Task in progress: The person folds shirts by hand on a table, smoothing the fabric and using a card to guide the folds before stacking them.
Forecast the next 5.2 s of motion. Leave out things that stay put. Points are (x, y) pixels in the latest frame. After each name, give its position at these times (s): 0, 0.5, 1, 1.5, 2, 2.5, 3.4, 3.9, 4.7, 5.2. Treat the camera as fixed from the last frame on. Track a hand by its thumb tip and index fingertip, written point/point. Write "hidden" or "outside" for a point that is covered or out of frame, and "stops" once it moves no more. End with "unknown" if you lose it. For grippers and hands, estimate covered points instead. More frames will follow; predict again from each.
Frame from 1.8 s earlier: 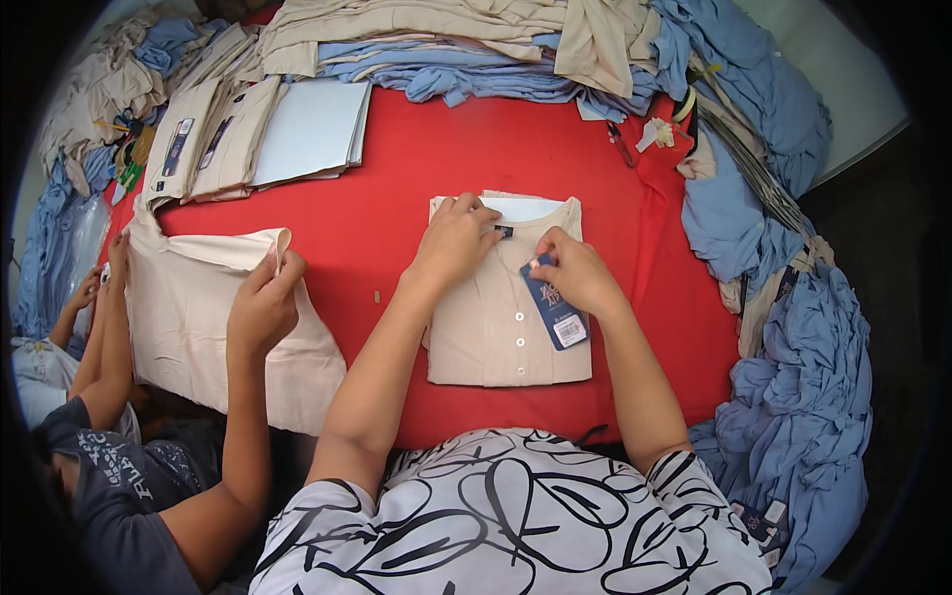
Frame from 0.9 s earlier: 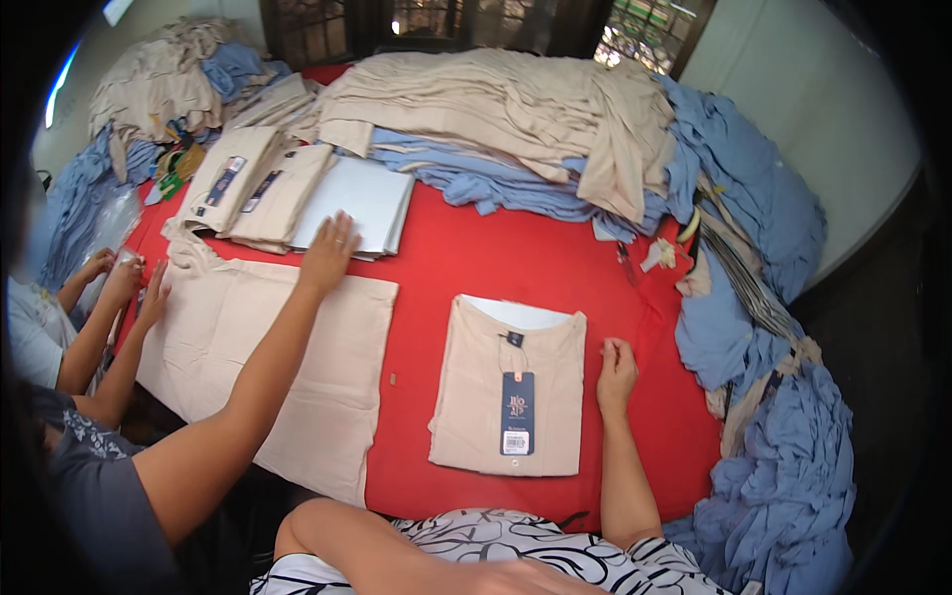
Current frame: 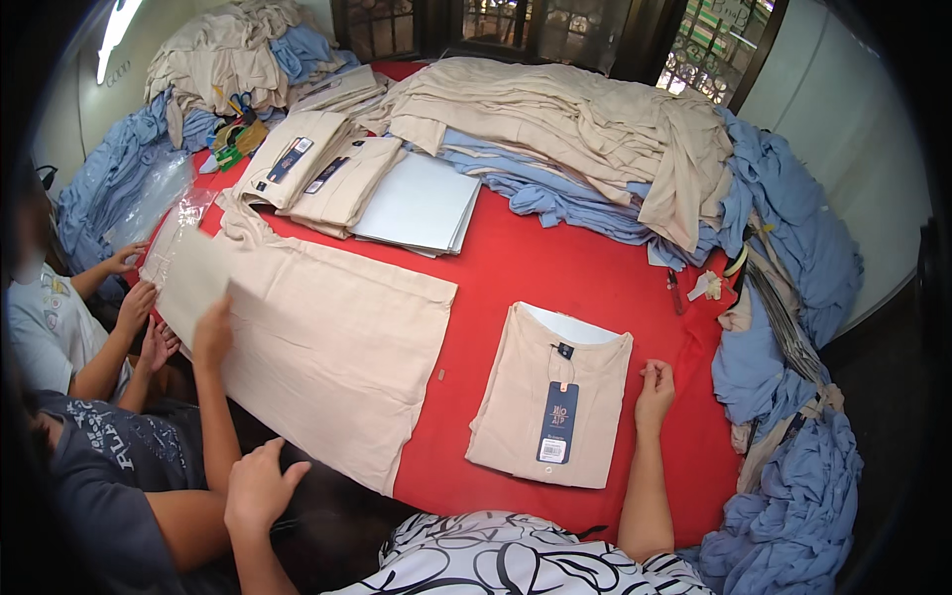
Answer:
folded beige shirt with navy tag: (553, 396) (553, 396) (553, 396) (553, 396) (544, 401) (526, 346) (342, 187) (344, 174) (332, 169) (341, 181)
beige long-sleeved shirt with hang tag: hidden hidden hidden hidden hidden hidden (552, 88) (564, 89) (620, 340) (598, 407)
left hand: (304, 466)/(276, 442) outside (357, 351)/(349, 348) outside (519, 314)/(506, 303) (490, 247)/(485, 241) (378, 149)/(364, 131) (363, 210)/(368, 181) (347, 204)/(335, 186) (582, 306)/(566, 302)
right hand: (652, 364)/(649, 362) (738, 505)/(732, 502) (702, 548)/(694, 533) (738, 522)/(717, 502) (614, 351)/(621, 338) (597, 290)/(603, 281) (598, 101)/(600, 92) (650, 103)/(649, 105) (657, 508)/(653, 492) (683, 429)/(679, 394)

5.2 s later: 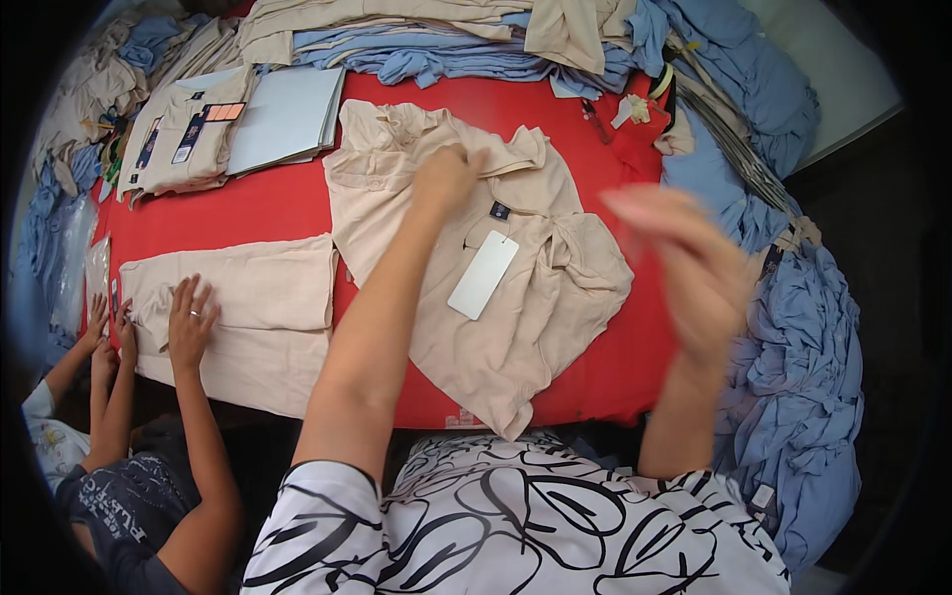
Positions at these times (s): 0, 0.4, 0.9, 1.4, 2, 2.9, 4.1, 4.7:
beige long-sleeved shirt with hang tag: (483, 260) (469, 304) (504, 357) (579, 304) (537, 256) (526, 280) (507, 250) (509, 265)
grey cardboard folding card: hidden hidden hidden hidden hidden hidden (738, 113) (444, 271)
left hand: (484, 158)/(467, 158) (500, 288)/(490, 276) (382, 342)/(352, 293) (353, 145)/(339, 130) (439, 353)/(434, 355) (403, 270)/(400, 242) (388, 140)/(370, 133) (341, 246)/(333, 241)
right hand: (628, 269)/(610, 223) (519, 256)/(524, 230) (713, 301)/(707, 291) (763, 182)/(752, 173) (660, 347)/(675, 336) (636, 233)/(642, 209) (782, 139)/(779, 134) (490, 204)/(477, 198)

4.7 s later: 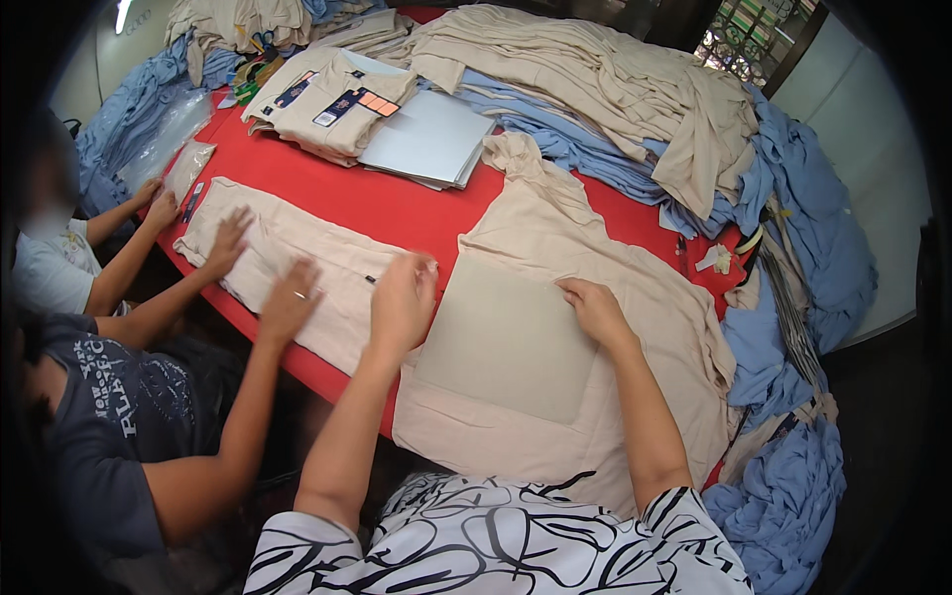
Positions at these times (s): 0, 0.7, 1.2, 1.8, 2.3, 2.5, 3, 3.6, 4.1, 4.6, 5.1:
beige long-sleeved shirt with hang tag: (573, 350) (573, 350) (566, 351) (552, 376) (561, 398) (566, 399) (551, 397) (567, 391) (564, 396) (563, 393) (576, 366)
grey cardboard folding card: (509, 336) (505, 328) (508, 326) hidden hidden hidden hidden hidden (491, 374) (491, 374) hidden
left hand: (437, 277)/(432, 269) (492, 381)/(496, 364) (510, 354)/(491, 306) (487, 351)/(466, 304) (498, 357)/(495, 312) (501, 357)/(499, 314) (489, 363)/(493, 315) (486, 366)/(488, 328) (488, 374)/(489, 313) (463, 368)/(482, 327) (466, 330)/(467, 308)
right hand: (571, 296)/(561, 286) (571, 285)/(559, 272) (564, 256)/(568, 237) (476, 301)/(474, 277) (696, 364)/(703, 347) (750, 372)/(747, 363) (711, 393)/(718, 382) (525, 430)/(534, 392) (617, 386)/(632, 357) (458, 485)/(460, 475) (613, 413)/(632, 400)

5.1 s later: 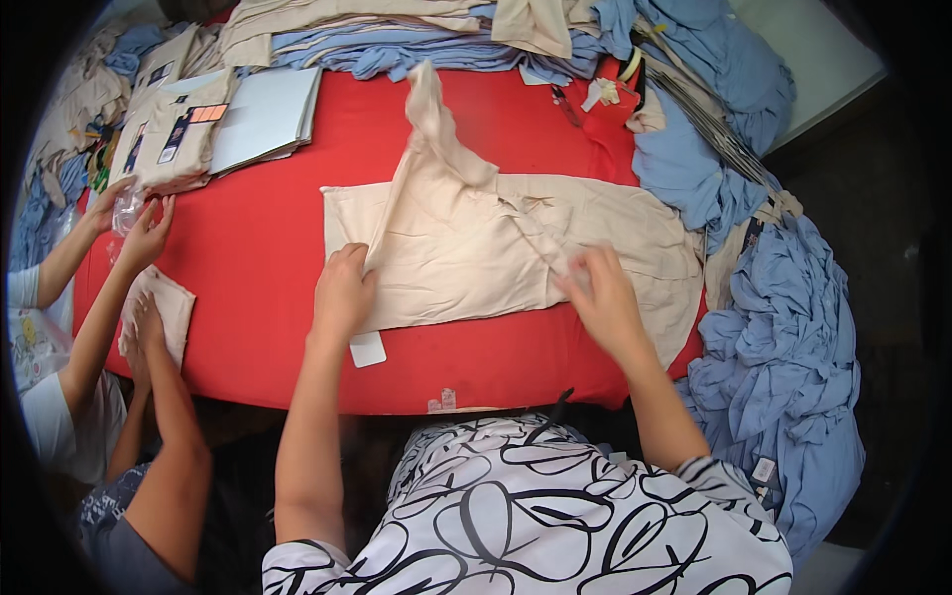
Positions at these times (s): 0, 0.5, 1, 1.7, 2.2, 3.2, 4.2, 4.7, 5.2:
beige long-sleeved shirt with hang tag: (498, 253) (505, 250) (477, 253) (443, 243) (447, 247) (474, 254) (495, 263) (476, 256) (418, 253)
left hand: (374, 272)/(366, 250) (327, 244)/(330, 223) (287, 254)/(285, 247) (307, 248)/(295, 246) (295, 237)/(290, 249) (518, 291)/(514, 243) (646, 315)/(652, 299) (614, 289)/(613, 264) (441, 231)/(443, 220)
right hand: (559, 282)/(574, 261) (701, 282)/(699, 279) (654, 218)/(656, 211) (429, 102)/(431, 90) (513, 305)/(512, 298) (648, 256)/(663, 252) (641, 435)/(654, 432) (667, 273)/(649, 264) (495, 305)/(499, 270)

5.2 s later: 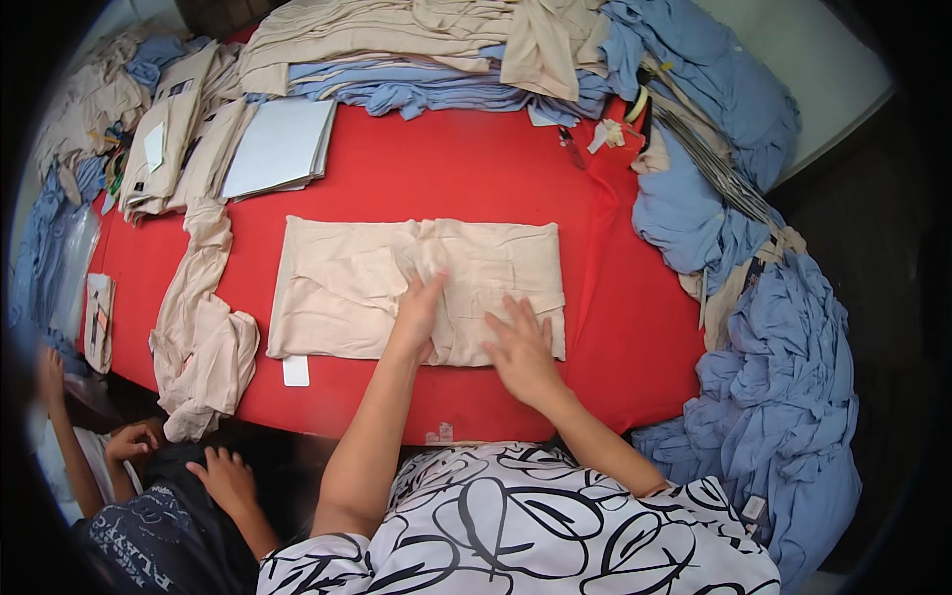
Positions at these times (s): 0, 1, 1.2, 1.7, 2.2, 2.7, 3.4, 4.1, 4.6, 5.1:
beige long-sleeved shirt with hang tag: (421, 292) (428, 290) (424, 293) (410, 288) (349, 286) (452, 280) (483, 255) (480, 254) stops
left hand: (442, 272)/(446, 260) (468, 325)/(465, 291) (471, 336)/(472, 303) (559, 302)/(528, 269) (301, 286)/(279, 277) (405, 314)/(390, 316) (420, 272)/(408, 265) (425, 294)/(418, 277) (422, 308)/(410, 286) (331, 402)/(321, 401)
right hand: (492, 344)/(497, 311) (560, 347)/(564, 333) (572, 345)/(577, 339) (581, 274)/(549, 282) (528, 305)/(515, 304) (474, 236)/(490, 199) (470, 237)/(474, 190) (470, 241)/(468, 195) unknown

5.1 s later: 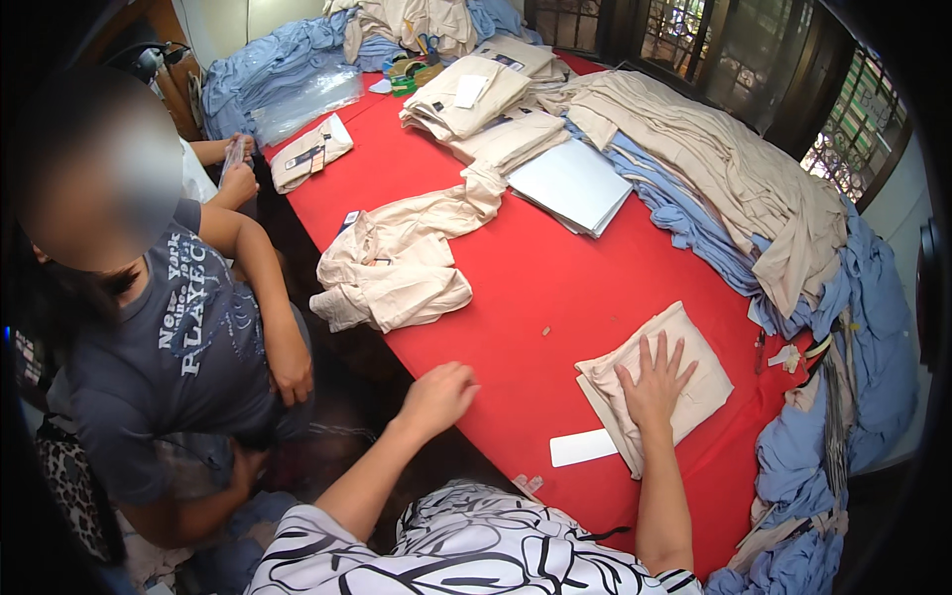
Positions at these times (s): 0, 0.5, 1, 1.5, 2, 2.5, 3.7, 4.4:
beige long-sleeved shirt with hang tag: (656, 385) (656, 385) (656, 385) (656, 385) (680, 357) stops
left hand: (474, 392)/(466, 385) (425, 434)/(403, 427) (473, 423)/(454, 412) (593, 390)/(613, 352) (627, 390)/(639, 359) (623, 380)/(626, 346) (623, 369)/(611, 360) (628, 374)/(625, 344)

